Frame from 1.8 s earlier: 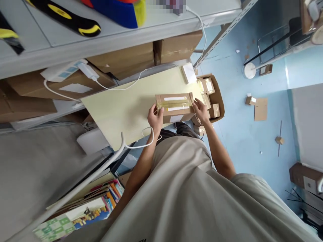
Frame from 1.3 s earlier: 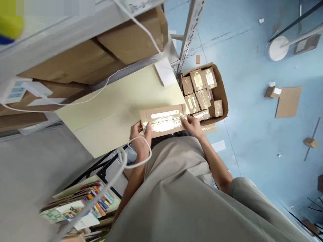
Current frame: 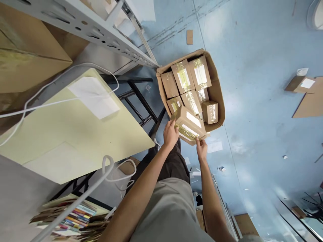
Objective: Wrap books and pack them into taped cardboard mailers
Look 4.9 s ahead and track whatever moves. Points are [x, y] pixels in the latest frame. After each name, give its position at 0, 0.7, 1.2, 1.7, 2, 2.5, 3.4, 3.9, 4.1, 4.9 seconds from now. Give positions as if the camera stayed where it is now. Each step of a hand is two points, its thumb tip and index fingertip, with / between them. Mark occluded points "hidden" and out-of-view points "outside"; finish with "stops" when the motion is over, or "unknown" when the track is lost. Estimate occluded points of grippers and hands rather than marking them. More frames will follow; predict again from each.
taped cardboard mailer with white label: [189, 125] [171, 85] [164, 104] stops
green and white checkered book: [43, 227] [43, 227] [43, 227] [43, 227] [43, 227] [43, 227] [47, 225] [38, 228] outside outside
left hand: [176, 127]/[177, 118] [170, 78]/[168, 73] [154, 149]/[157, 149] outside outside outside outside/[69, 239] outside outside outside/[1, 229]
right hand: [197, 136]/[197, 141] [175, 101]/[173, 101] [168, 133]/[170, 128] outside/[61, 216] outside outside [44, 232]/[42, 223] [30, 234]/[31, 229] outside outside

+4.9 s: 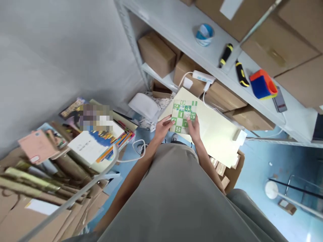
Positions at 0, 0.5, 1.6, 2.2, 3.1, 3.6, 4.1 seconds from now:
green and white checkered book: [184, 116] [214, 122] [208, 122] [201, 113] [205, 117] [201, 115] [206, 120]
left hand: [176, 121]/[173, 115] [207, 126]/[203, 123] [201, 116]/[199, 119] [202, 120]/[198, 118] [201, 117]/[196, 120] [200, 119]/[195, 122] [201, 117]/[196, 115]
right hand: [188, 116]/[189, 109] [222, 123]/[219, 117] [215, 123]/[210, 124] [206, 121]/[202, 117] unknown

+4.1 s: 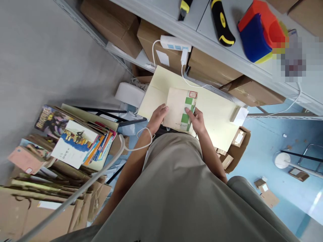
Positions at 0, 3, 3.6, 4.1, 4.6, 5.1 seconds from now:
green and white checkered book: [181, 110] [167, 103] [176, 108] [172, 104] [165, 90] [161, 81]
right hand: [186, 108]/[185, 111] [173, 106]/[174, 101] [181, 111]/[185, 106] [180, 101]/[180, 108] [170, 90]/[171, 89] [170, 88]/[169, 89]

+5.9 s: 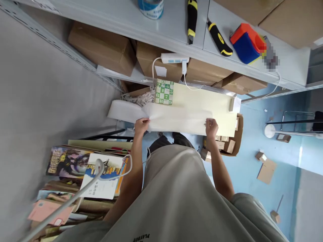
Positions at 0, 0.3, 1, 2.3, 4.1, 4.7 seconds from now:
green and white checkered book: [164, 92] [164, 92] [164, 92] [164, 92] [165, 89] [218, 120]
white foam wrapping sheet: [177, 119] [195, 115] [204, 119] [186, 119] [203, 118] [203, 118]
left hand: [149, 120]/[150, 120] [167, 116]/[164, 116] [196, 117]/[193, 113] [151, 116]/[152, 116] [168, 93]/[165, 93] [215, 123]/[211, 124]
right hand: [208, 118]/[207, 121] [239, 115]/[237, 122] [240, 120]/[239, 122] [154, 105]/[153, 107] [172, 98]/[169, 95] [222, 119]/[219, 120]

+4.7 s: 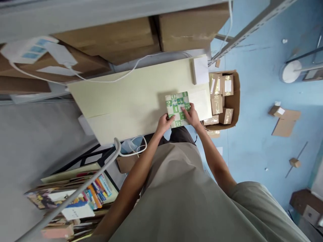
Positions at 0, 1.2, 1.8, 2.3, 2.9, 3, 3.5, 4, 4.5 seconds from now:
green and white checkered book: [178, 109] [192, 107] [193, 106] [191, 107] [188, 107] [188, 107] [191, 107] [181, 107] [173, 110]
left hand: [177, 115]/[174, 116] [187, 112]/[183, 111] [188, 110]/[186, 109] [185, 110]/[185, 110] [185, 112]/[181, 106] [185, 112]/[181, 107] [187, 111]/[183, 108] [184, 107]/[180, 108] [165, 107]/[165, 109]
right hand: [181, 107]/[185, 105] [205, 103]/[205, 106] [203, 104]/[203, 107] [208, 102]/[208, 106] [197, 107]/[193, 108] [197, 106]/[196, 105] [196, 107]/[201, 107] [180, 116]/[181, 114] [180, 115]/[181, 109]

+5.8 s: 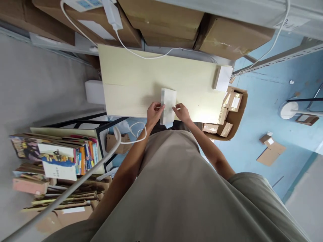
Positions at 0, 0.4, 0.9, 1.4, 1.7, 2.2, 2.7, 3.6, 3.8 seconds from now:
green and white checkered book: [168, 106] [162, 104] stops
curved black and yellow utility knife: hidden outside outside outside [150, 75] [178, 82] [175, 96] [158, 108] [158, 108]
left hand: [163, 104]/[161, 105] [153, 103]/[154, 103] [159, 30]/[164, 35] [128, 59]/[137, 72] [154, 77]/[157, 86] [184, 84]/[181, 87] [182, 100]/[175, 105] [152, 109]/[153, 111] [152, 104]/[154, 106]
right hand: [171, 107]/[174, 108] [170, 109]/[171, 106] outside outside [158, 88]/[155, 76] outside [176, 104]/[173, 95] [157, 113]/[158, 109] [155, 112]/[158, 107]

